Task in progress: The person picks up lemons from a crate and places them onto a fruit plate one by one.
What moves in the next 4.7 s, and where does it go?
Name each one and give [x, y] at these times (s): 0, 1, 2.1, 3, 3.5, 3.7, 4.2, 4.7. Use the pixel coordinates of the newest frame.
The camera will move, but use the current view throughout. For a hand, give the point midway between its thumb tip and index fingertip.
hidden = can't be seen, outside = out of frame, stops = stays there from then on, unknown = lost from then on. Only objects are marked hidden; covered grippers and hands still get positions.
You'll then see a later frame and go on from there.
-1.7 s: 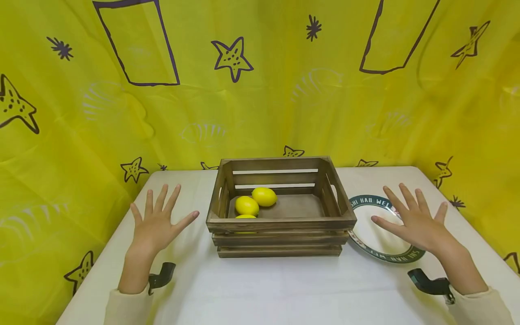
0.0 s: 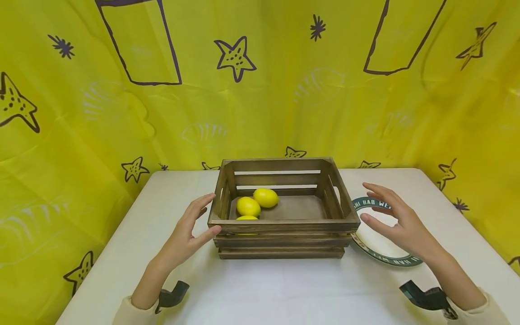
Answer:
right hand: [368, 201] [352, 187] [325, 181] [307, 173] [296, 166] [290, 165] [278, 164] [265, 170]

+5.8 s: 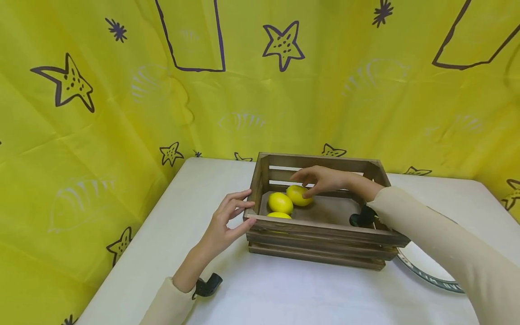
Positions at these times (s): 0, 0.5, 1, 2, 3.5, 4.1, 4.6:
yellow lemon: [299, 195] [300, 196] [309, 204] [312, 204] [307, 192] [304, 182] [307, 178]
right hand: [301, 189] [301, 197] [307, 205] [310, 204] [305, 192] [302, 180] [304, 175]

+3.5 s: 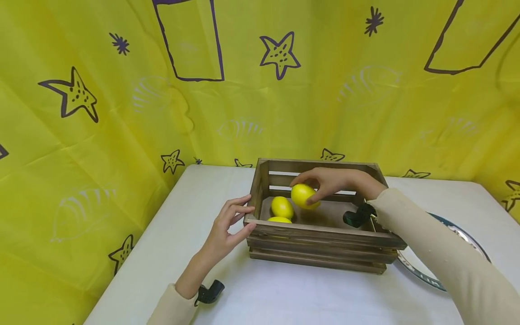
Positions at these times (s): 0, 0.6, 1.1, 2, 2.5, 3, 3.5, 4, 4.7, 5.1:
yellow lemon: [306, 196] [302, 186] [305, 182] [314, 179] [329, 179] [350, 179] [367, 180] [386, 183] [410, 186] [419, 192]
right hand: [303, 195] [301, 185] [302, 179] [312, 177] [328, 177] [348, 177] [368, 176] [387, 179] [414, 183] [424, 188]

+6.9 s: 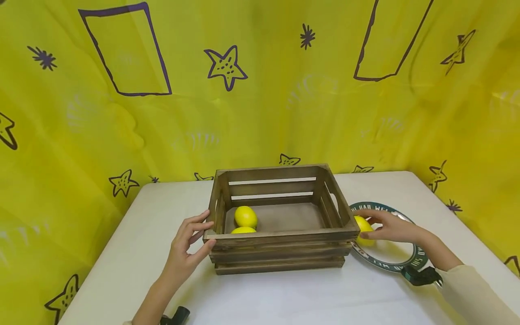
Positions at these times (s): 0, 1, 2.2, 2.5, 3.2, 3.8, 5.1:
right hand: [361, 226] [361, 221] [365, 208] [369, 199] [365, 198] [348, 196] [307, 185]

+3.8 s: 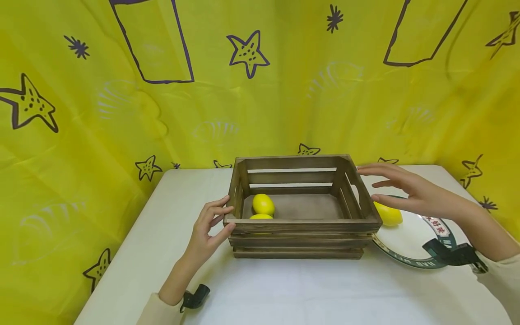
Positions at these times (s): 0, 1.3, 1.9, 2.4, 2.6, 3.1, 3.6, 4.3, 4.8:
right hand: [372, 188] [329, 175] [314, 170] [292, 172] [282, 174] [267, 180] [261, 189] [262, 207] [266, 209]

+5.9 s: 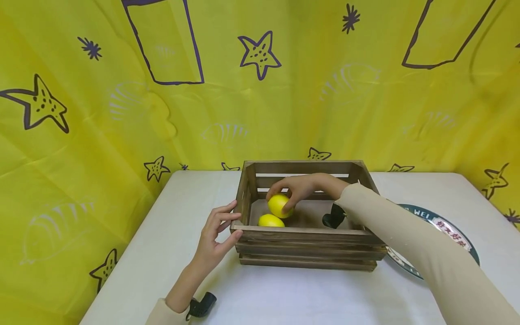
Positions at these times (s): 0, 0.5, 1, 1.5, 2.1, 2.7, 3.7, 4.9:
yellow lemon: [280, 205] [279, 204] [277, 200] [272, 197] [268, 185] [283, 178] [327, 173] [384, 178]
right hand: [279, 207] [277, 206] [275, 202] [271, 196] [269, 183] [285, 176] [331, 169] [392, 178]

